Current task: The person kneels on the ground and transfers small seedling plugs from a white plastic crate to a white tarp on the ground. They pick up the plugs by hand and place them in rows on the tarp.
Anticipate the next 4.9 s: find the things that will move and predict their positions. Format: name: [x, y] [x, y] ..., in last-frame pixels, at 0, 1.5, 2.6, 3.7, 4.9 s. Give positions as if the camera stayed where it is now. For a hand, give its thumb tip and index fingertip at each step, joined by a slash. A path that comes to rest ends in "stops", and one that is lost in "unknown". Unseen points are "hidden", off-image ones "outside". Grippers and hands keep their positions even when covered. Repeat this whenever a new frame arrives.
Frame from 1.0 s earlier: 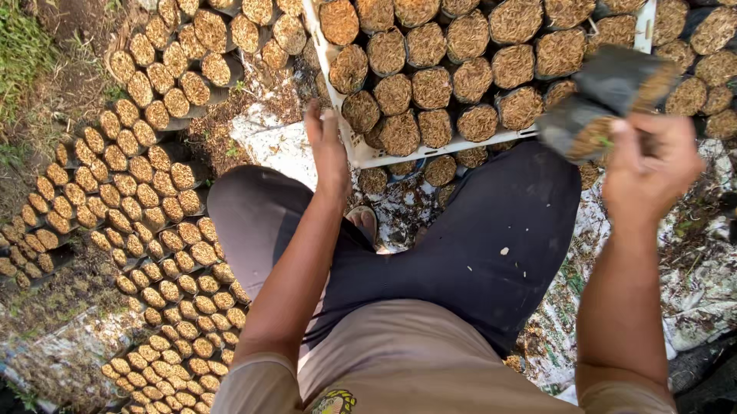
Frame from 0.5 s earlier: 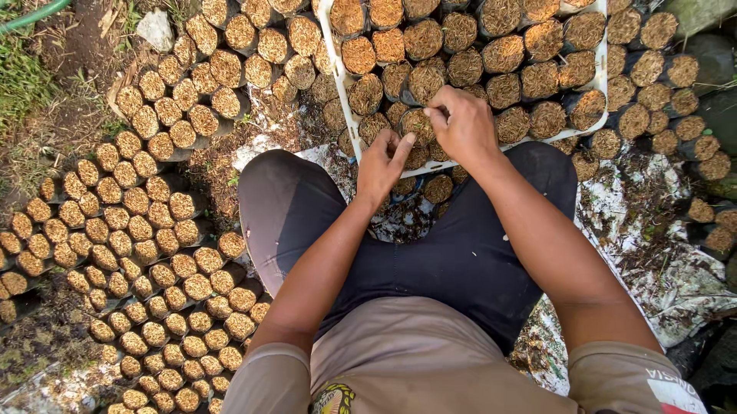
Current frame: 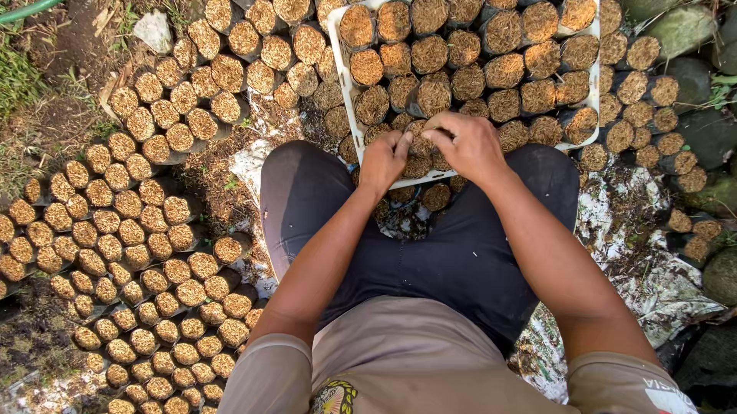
pair of black soil-filled seedling bags: [421, 138] [408, 148] hidden hidden hidden
black soil-filled seedling bag: hidden [380, 54] [368, 64] stops
pair of black soil-filled seedling bags: hidden hidden [662, 171] [453, 114] [410, 118]
left hand: [411, 132]/[401, 145] [377, 109]/[360, 82] [470, 112]/[439, 56] [377, 119]/[403, 62] [449, 138]/[436, 99]
right hand: [424, 132]/[427, 125] [373, 77]/[387, 33] [665, 171]/[669, 166] [482, 123]/[488, 122] [647, 159]/[655, 154]

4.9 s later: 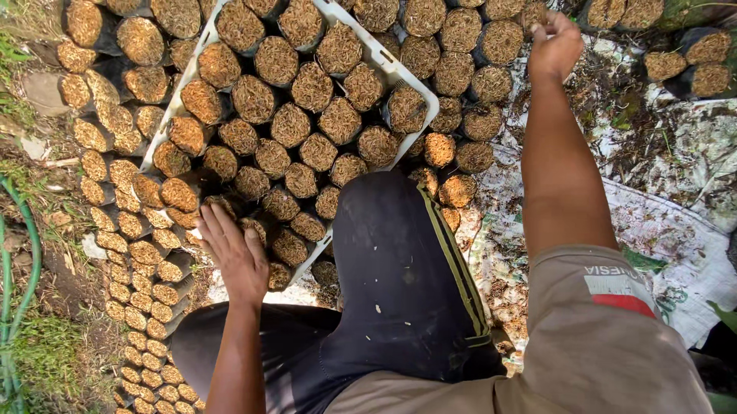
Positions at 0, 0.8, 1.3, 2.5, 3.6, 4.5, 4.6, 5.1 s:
pair of black soil-filled seedling bags: [537, 18] [535, 12] [537, 22] [238, 191] stops
black soil-filled seedling bag: [664, 66] [664, 66] [664, 66] [664, 66] [664, 66] [664, 66] [664, 66] [649, 54]
left hand: [248, 229]/[215, 206] [250, 223]/[214, 202] [251, 225]/[217, 203] [225, 229]/[194, 207] [254, 216]/[207, 192] [233, 196]/[192, 174] [233, 193]/[192, 174] [239, 192]/[199, 169]
right hand: [537, 29]/[542, 17] [527, 13]/[528, 11] [546, 30]/[540, 17] [235, 196]/[239, 190] [216, 215]/[216, 207] [626, 108]/[629, 102] [639, 84]/[653, 73] [643, 58]/[641, 66]

